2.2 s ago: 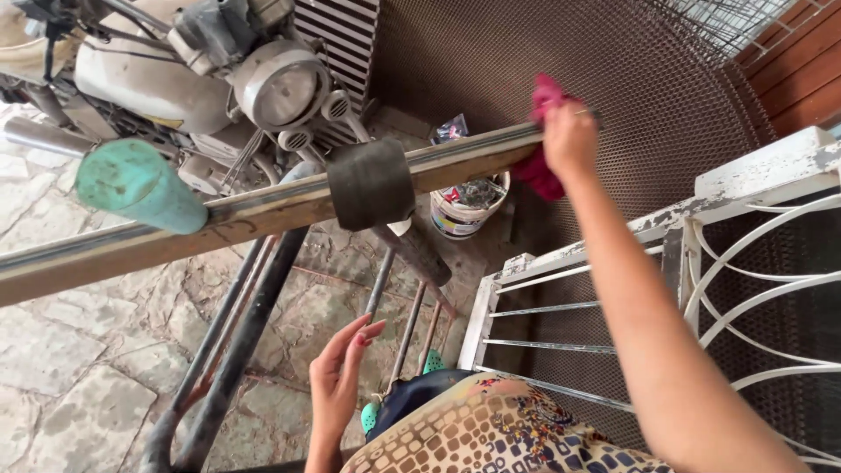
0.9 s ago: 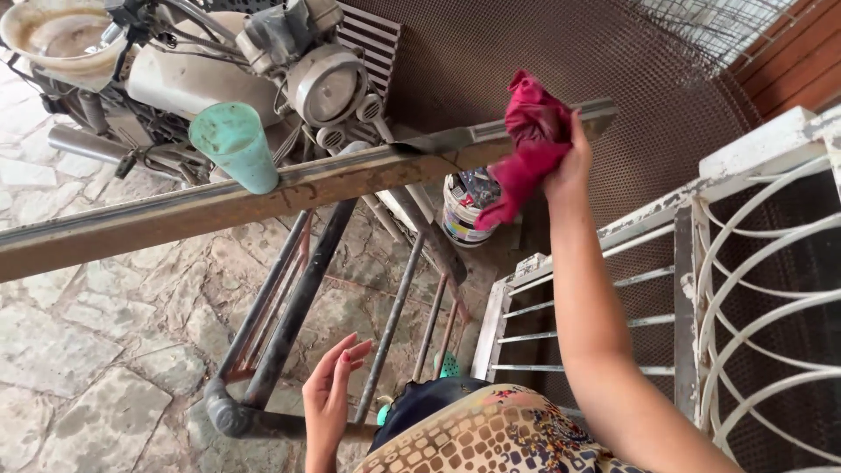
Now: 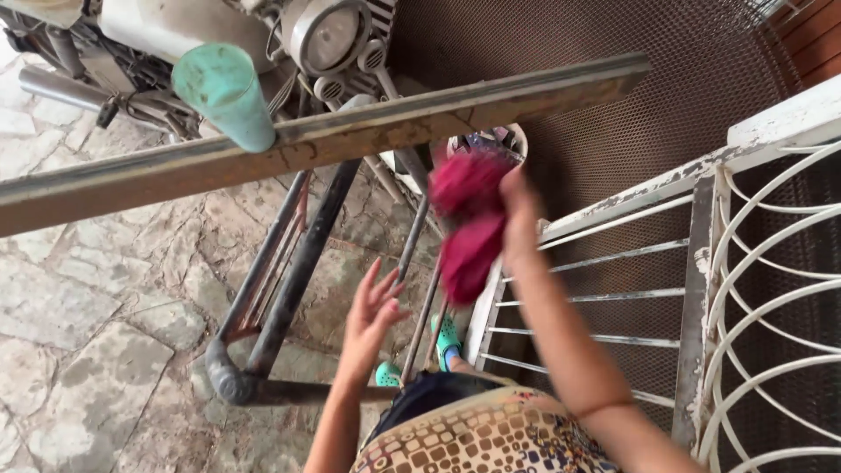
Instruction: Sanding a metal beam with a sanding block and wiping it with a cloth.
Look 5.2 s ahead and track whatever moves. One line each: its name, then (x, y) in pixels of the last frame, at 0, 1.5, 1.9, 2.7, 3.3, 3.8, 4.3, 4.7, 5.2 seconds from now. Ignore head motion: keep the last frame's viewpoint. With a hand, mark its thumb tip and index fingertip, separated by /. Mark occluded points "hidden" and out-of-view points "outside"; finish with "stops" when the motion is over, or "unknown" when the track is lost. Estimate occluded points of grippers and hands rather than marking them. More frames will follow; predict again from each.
crimson cloth: (469, 217) hidden (341, 302) (237, 322) (240, 307) (247, 309) (235, 314) stops
dark sandpaper sheet: hidden (412, 127) (486, 205) outside (211, 84) outside (430, 113) (427, 132) (401, 111)
right hand: (491, 164)/(492, 164) (425, 141)/(434, 140) (498, 193)/(499, 169) outside (216, 100)/(211, 95) outside (468, 113)/(425, 96) (420, 182)/(426, 109) (346, 137)/(384, 78)

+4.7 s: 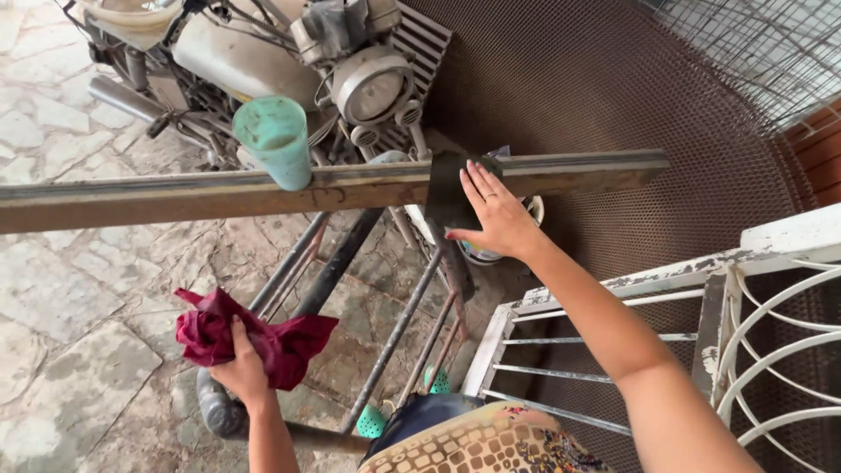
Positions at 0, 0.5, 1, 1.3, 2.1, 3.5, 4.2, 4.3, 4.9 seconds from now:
dark sandpaper sheet: (460, 192) (439, 170) (472, 162) (519, 173) (513, 166) (502, 172) (475, 179) (497, 172) (454, 178)
right hand: (448, 237)/(463, 172) (387, 188)/(429, 139) (422, 172)/(464, 130) (471, 184)/(516, 143) (468, 174)/(509, 139) (458, 173)/(504, 139) (423, 196)/(461, 150) (455, 178)/(496, 142) (403, 196)/(447, 150)

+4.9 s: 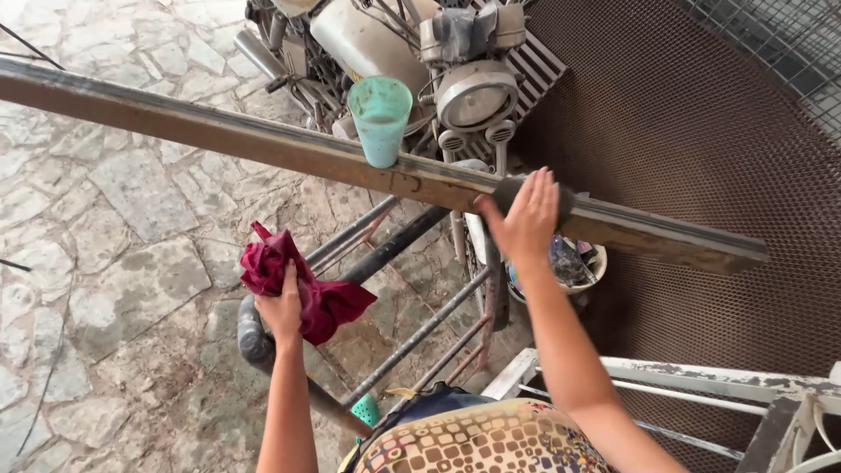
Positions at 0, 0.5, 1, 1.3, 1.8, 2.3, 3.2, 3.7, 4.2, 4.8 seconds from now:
dark sandpaper sheet: (528, 201) (536, 212) (555, 210) (610, 211) (691, 236) (498, 189) (505, 194) (490, 195) (501, 194) (483, 187)
left hand: (294, 264)/(276, 262) (294, 265)/(274, 263) (291, 269)/(266, 270) (291, 268)/(256, 263) (292, 277)/(270, 269) (297, 269)/(276, 266) (297, 261)/(281, 262) stops
right hand: (474, 203)/(530, 174) (481, 222)/(536, 186) (504, 226)/(550, 184) (564, 199)/(617, 183) (644, 217)/(705, 213) (445, 201)/(494, 163) (452, 215)/(498, 169) (440, 209)/(491, 170) (448, 209)/(498, 169) (437, 191)/(484, 156)

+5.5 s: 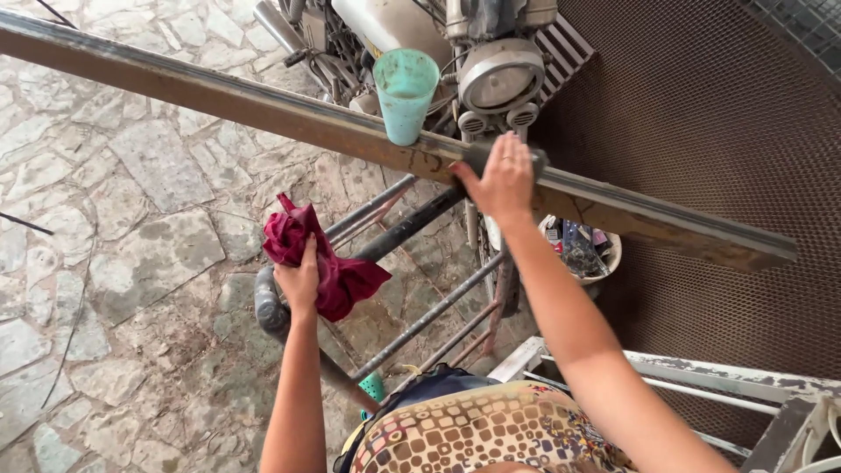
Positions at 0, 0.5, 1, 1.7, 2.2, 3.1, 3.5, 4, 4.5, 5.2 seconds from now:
dark sandpaper sheet: (502, 163) (514, 171) (523, 173) (522, 176) (515, 163) (668, 214) (500, 169) (704, 221) (619, 195) (490, 179)
left hand: (316, 235)/(302, 233) (315, 236)/(301, 234) (316, 236)/(300, 234) (317, 238)/(302, 236) (315, 240)/(295, 236) (314, 242)/(291, 237) (308, 241)/(291, 237) (311, 239)/(272, 233) (310, 241)/(283, 237) (321, 247)/(302, 241)
right hand: (448, 172)/(501, 137) (459, 175)/(514, 145) (473, 160)/(532, 143) (471, 173)/(531, 148) (462, 167)/(518, 136) (631, 204)/(694, 199) (450, 185)/(497, 144) (687, 195)/(742, 211) (578, 180)/(612, 167) (426, 209)/(483, 151)

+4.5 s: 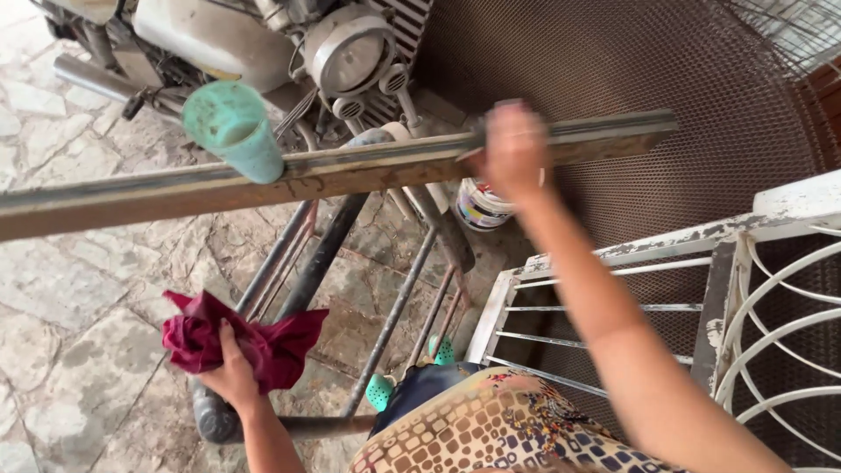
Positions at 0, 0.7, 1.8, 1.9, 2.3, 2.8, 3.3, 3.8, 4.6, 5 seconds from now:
dark sandpaper sheet: (507, 139) (379, 177) (373, 165) (361, 161) (344, 173) (365, 171) (335, 166) (359, 180) (333, 184) (449, 162)
left hand: (224, 324)/(194, 331) (240, 324)/(218, 326) (244, 320)/(229, 321) (244, 321)/(227, 322) (241, 322)/(225, 323) (238, 323)/(220, 326) stops
right hand: (463, 142)/(490, 114) (329, 235)/(357, 152) (333, 218)/(363, 140) (315, 205)/(347, 131) (308, 228)/(327, 144) (331, 227)/(353, 143) (297, 217)/(324, 137) (323, 233)/(345, 151) (298, 238)/(319, 157) (415, 138)/(437, 135)

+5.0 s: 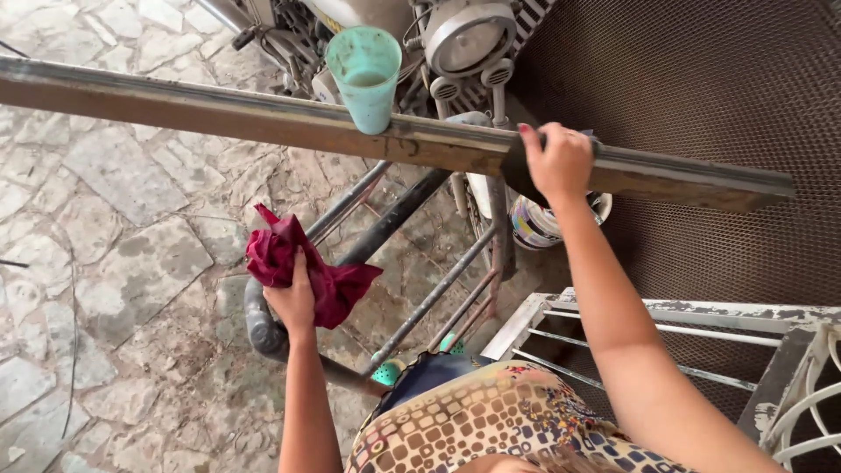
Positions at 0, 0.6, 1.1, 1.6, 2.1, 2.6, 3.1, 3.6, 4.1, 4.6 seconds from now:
dark sandpaper sheet: (541, 163) (463, 144) (470, 151) (459, 140) (452, 154) (484, 144) (506, 131) (529, 145) (551, 153) (491, 144)
right hand: (517, 130)/(537, 133) (406, 158)/(451, 109) (409, 192)/(462, 123) (395, 162)/(448, 103) (388, 197)/(437, 126) (419, 166)/(477, 113) (445, 137)/(497, 103) (466, 143)/(524, 109) (478, 154)/(544, 120) (416, 157)/(479, 106)

